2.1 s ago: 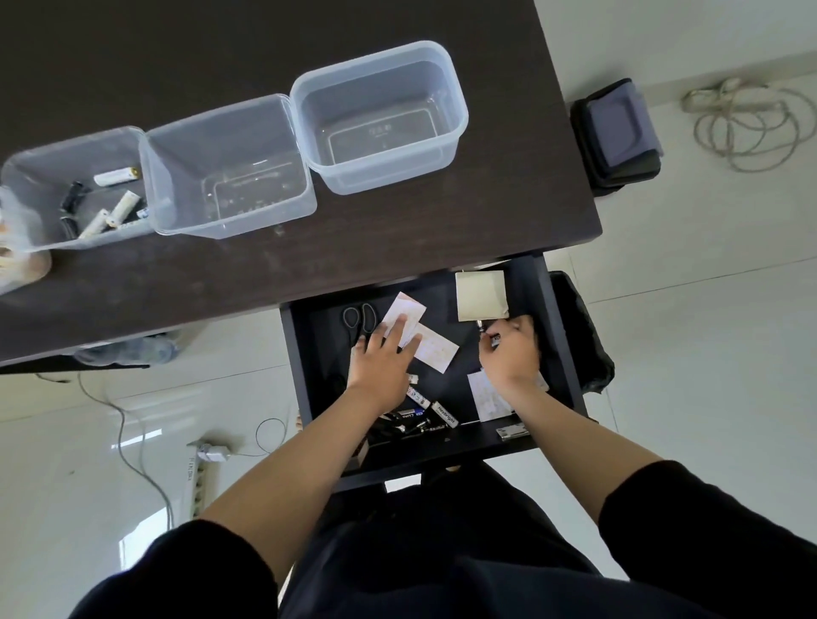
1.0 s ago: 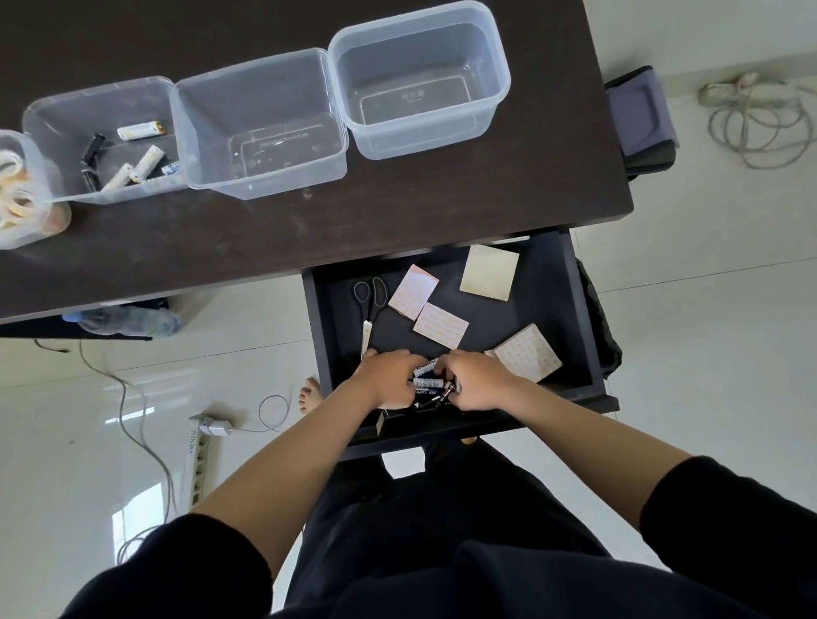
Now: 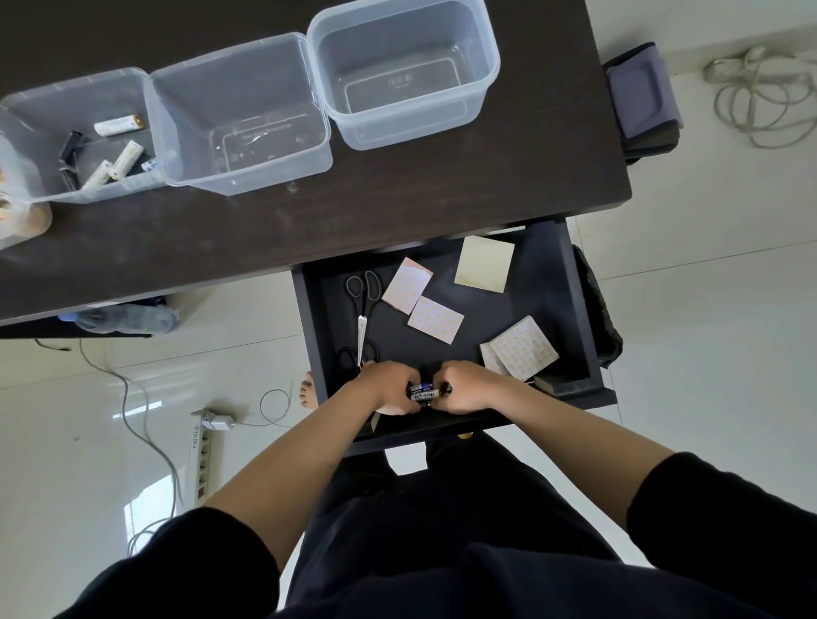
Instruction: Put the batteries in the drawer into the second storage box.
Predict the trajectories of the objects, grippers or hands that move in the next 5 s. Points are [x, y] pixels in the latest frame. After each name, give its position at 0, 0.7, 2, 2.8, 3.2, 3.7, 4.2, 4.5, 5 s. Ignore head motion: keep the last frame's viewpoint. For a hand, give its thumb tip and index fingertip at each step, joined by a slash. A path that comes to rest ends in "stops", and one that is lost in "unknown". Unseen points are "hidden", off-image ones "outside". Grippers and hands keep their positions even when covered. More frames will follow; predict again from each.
bunch of batteries: [425, 392] [428, 390] [310, 283] [35, 122] [59, 135] hidden hidden hidden hidden
left hand: [419, 403]/[416, 390] [421, 399]/[421, 396] [307, 298]/[301, 316] [32, 146]/outside [52, 159]/[53, 115] [197, 263]/[196, 242] [375, 388]/[392, 349] [373, 354]/[380, 328] [392, 399]/[405, 395]
right hand: [434, 402]/[440, 400] [441, 406]/[441, 398] [332, 291]/[333, 280] [86, 137]/[65, 118] [77, 143]/[62, 107] [197, 241]/[197, 230] [435, 380]/[425, 364] [436, 396]/[428, 381] [433, 402]/[434, 392]

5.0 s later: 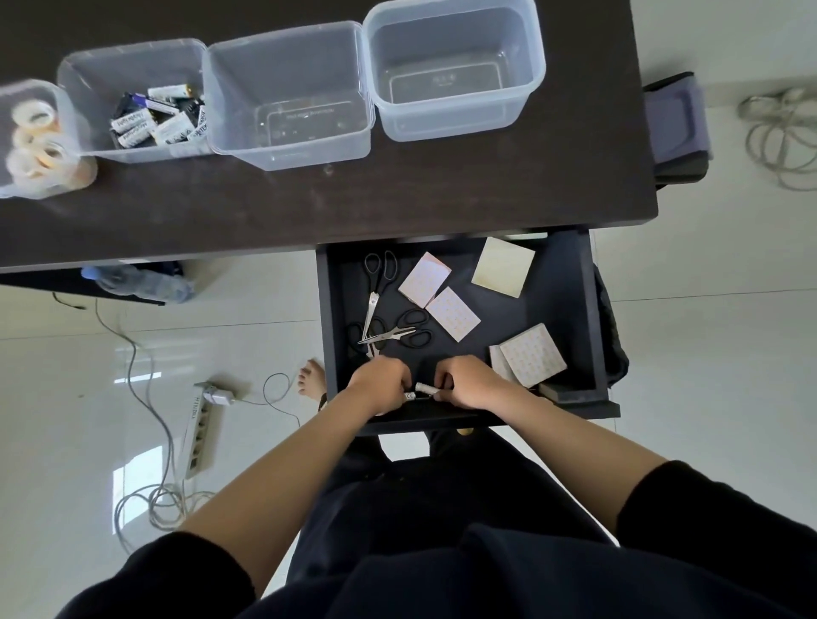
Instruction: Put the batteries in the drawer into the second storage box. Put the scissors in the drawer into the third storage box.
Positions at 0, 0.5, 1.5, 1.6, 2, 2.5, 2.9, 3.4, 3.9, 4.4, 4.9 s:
white battery: [408, 396] [407, 400] [218, 225] [158, 179] [99, 111] [73, 118] hidden hidden hidden hidden hidden
white battery: [426, 389] [426, 397] [237, 217] [184, 175] [114, 114] hidden hidden hidden hidden hidden hidden
bunch of black-handled scissors: [374, 292] [374, 292] [374, 292] [374, 292] [374, 292] [374, 292] [374, 292] [374, 292] [374, 292] [394, 285] [407, 340]
green sticky note pad: hidden hidden hidden hidden hidden hidden hidden hidden hidden [505, 249] [512, 269]
yellow sticky note pad: [503, 267] [503, 267] [503, 267] [503, 267] [503, 267] [503, 267] [503, 267] [503, 267] [498, 266] [496, 293] [493, 318]
pink sticky note pad: [424, 279] [424, 279] [424, 279] [424, 279] [424, 279] [424, 279] [424, 279] [424, 279] [424, 279] [431, 291] [452, 302]
left hand: [397, 388]/[409, 387] [398, 398]/[407, 397] [219, 231]/[215, 225] [161, 185]/[155, 184] [86, 112]/[98, 107] [81, 121]/[88, 96] [204, 216]/[219, 209] [319, 263]/[329, 247] [407, 314]/[383, 263] [419, 321]/[403, 275] [410, 384]/[396, 312]
right hand: [436, 396]/[438, 387] [436, 400]/[438, 396] [250, 226]/[250, 215] [196, 184]/[197, 174] [138, 117]/[125, 105] [143, 101]/[133, 82] [221, 194]/[218, 189] [391, 273]/[386, 270] [496, 304]/[507, 254] [488, 325]/[497, 252] [480, 350]/[492, 287]

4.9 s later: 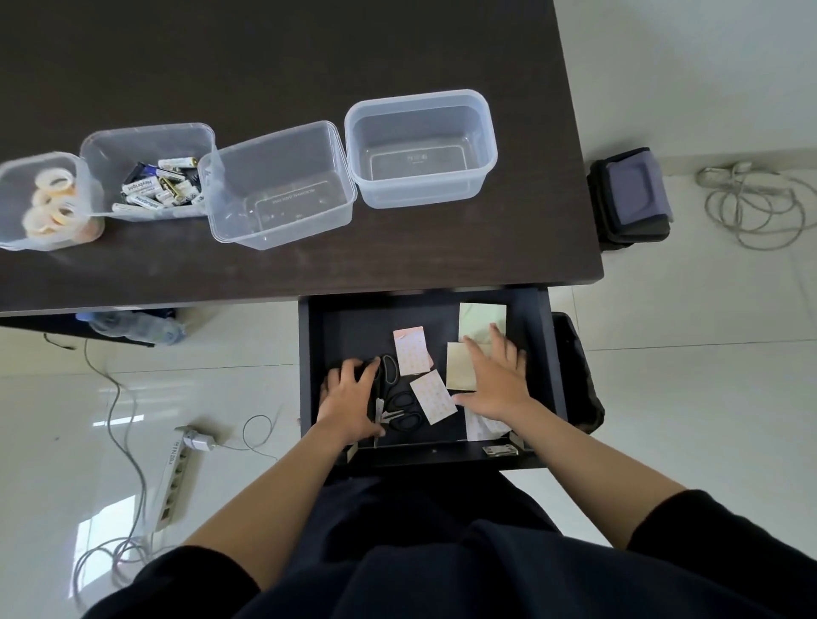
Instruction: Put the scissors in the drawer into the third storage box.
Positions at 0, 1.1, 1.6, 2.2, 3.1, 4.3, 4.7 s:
clear rectangular storage box: [280, 185] [280, 185] [280, 185] [280, 185] [280, 185] [280, 185] [263, 180]
bunch of black-handled scissors: [383, 385] [388, 378] [388, 391] [383, 415] [383, 339] [308, 193] [281, 190]
black-handled scissors: [398, 413] [413, 432] [419, 413] [437, 403] [447, 351] [354, 242] [302, 173]
left hand: [385, 429]/[374, 359] [372, 399]/[400, 340] [381, 410]/[379, 361] [373, 437]/[376, 399] [370, 366]/[366, 335] [256, 188]/[258, 142] [252, 237]/[216, 141]
right hand: [452, 397]/[464, 336] [444, 419]/[431, 413] [445, 407]/[437, 391] [460, 403]/[455, 386] [465, 367]/[462, 348] [355, 271]/[360, 253] [314, 188]/[315, 167]

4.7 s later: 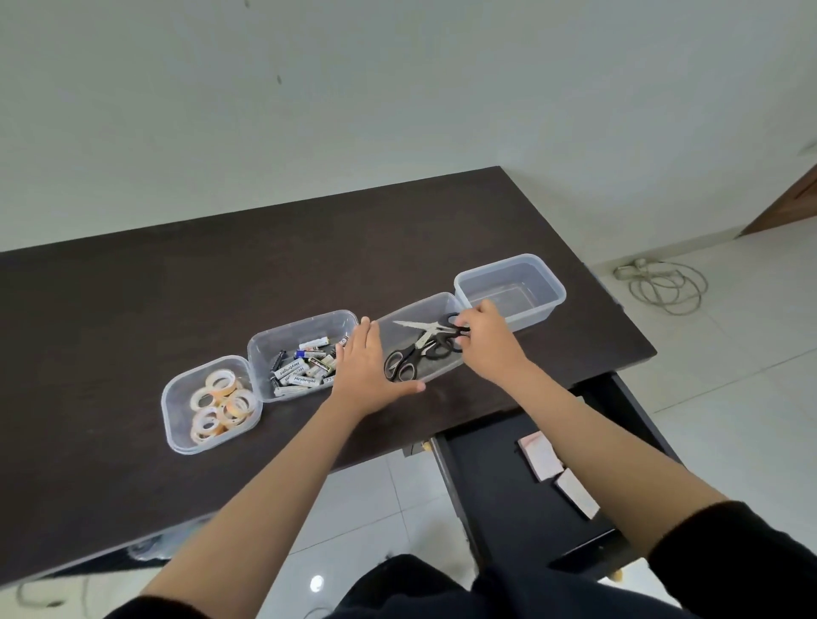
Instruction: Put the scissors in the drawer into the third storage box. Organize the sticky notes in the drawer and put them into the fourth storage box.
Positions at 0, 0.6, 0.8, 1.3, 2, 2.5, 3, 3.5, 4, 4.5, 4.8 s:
black-handled scissors: [438, 328] [416, 339] stops
green sticky note pad: [578, 410] [578, 410] [578, 410] [578, 410] [578, 410] [578, 410] [574, 409] [596, 435] [562, 470] [541, 505] [545, 511]
pale green sticky note pad: [635, 476] [635, 476] [635, 476] [635, 476] [635, 476] [635, 476] [635, 476] [635, 476] [635, 476] [612, 481] [620, 479]
yellow sticky note pad: [598, 443] [598, 443] [598, 443] [598, 443] [598, 443] [598, 443] [584, 457] [585, 482] stops
left hand: [424, 383]/[372, 319] [410, 366]/[370, 304] [416, 359]/[378, 308] [549, 466]/[524, 424] [569, 488]/[535, 454] [567, 495]/[536, 460] [566, 484]/[534, 458] [572, 449]/[572, 442] [550, 478]/[546, 455] [533, 526]/[518, 487] [534, 542]/[523, 491]
right hand: [464, 336]/[457, 321] [449, 331]/[442, 321] [461, 341]/[456, 333] [565, 448]/[559, 442] [595, 456]/[591, 441] [574, 431]/[584, 422] [586, 420]/[585, 411] [618, 435]/[612, 416] [583, 444]/[578, 432] [617, 501]/[594, 459] [612, 474]/[608, 465]

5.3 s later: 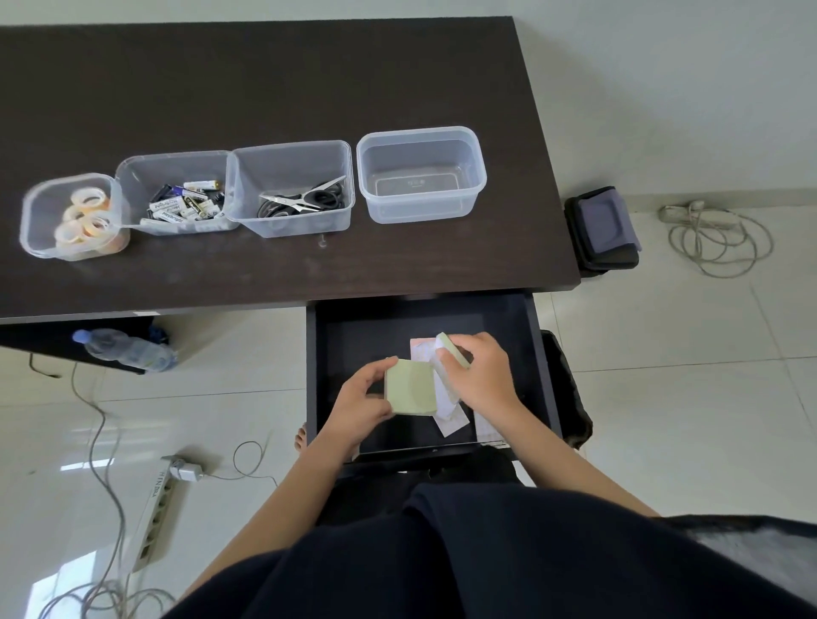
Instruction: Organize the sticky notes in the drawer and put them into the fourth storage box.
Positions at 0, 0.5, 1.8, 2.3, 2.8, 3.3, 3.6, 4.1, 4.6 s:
green sticky note pad: [410, 388] [396, 393] [393, 387] [391, 401] [384, 406] [386, 405] [396, 395] [383, 392] [393, 404]
pale green sticky note pad: [451, 356] [421, 380] [404, 373] [391, 389] [382, 396] [385, 395] [395, 385] [381, 381] [391, 398]
yellow sticky note pad: [444, 397] [444, 397] [444, 397] [444, 397] [435, 394] [430, 375] [418, 360] [410, 371] [403, 376]
left hand: [387, 412]/[399, 363] [387, 417]/[401, 367] [393, 390]/[373, 359] [378, 420]/[378, 390] [371, 425]/[371, 392] [374, 422]/[373, 385] [389, 410]/[384, 369] [391, 405]/[388, 364] [387, 385]/[389, 371]
right hand: [441, 350]/[441, 339] [412, 393]/[411, 360] [408, 400]/[419, 359] [440, 379]/[445, 370] [452, 404]/[450, 391] [442, 383]/[444, 373] [415, 378]/[422, 369] [412, 377]/[423, 349] [403, 382]/[413, 351]

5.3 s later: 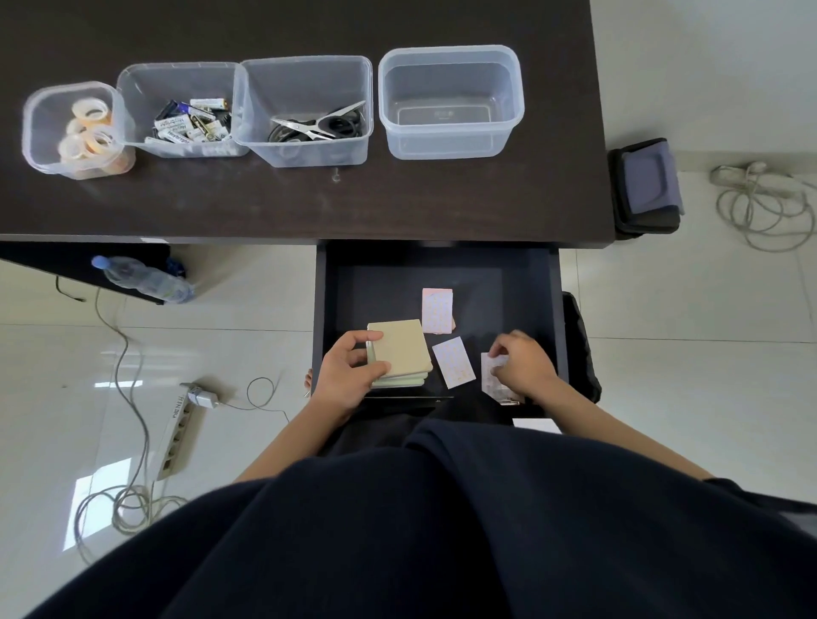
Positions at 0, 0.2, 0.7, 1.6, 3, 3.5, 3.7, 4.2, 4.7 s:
green sticky note pad: [398, 374] [399, 375] [404, 375] [402, 355] [396, 362] [391, 377] [389, 378] [390, 375] [398, 366]
pale green sticky note pad: [398, 366] [399, 368] [405, 368] [399, 348] [394, 357] [391, 372] [389, 373] [390, 370] [398, 362]
purple sticky note pad: [497, 378] [499, 377] [490, 322] [411, 317] [401, 335] stops
purple sticky note pad: [453, 362] [453, 362] [453, 362] [453, 362] [453, 362] [453, 362] [451, 356] [458, 322] [409, 307]
left hand: [388, 365]/[382, 339] [388, 368]/[382, 342] [393, 368]/[390, 343] [403, 350]/[397, 323] [394, 344]/[384, 309] [376, 359]/[379, 334] [375, 361]/[380, 341] [377, 357]/[381, 336] [387, 345]/[389, 326]
right hand: [499, 372]/[492, 361] [505, 369]/[493, 356] [492, 322]/[506, 296] [409, 349]/[416, 334] [401, 346]/[410, 321] [447, 371]/[462, 338] [444, 376]/[460, 342] [449, 337]/[459, 332] [442, 339]/[424, 330]

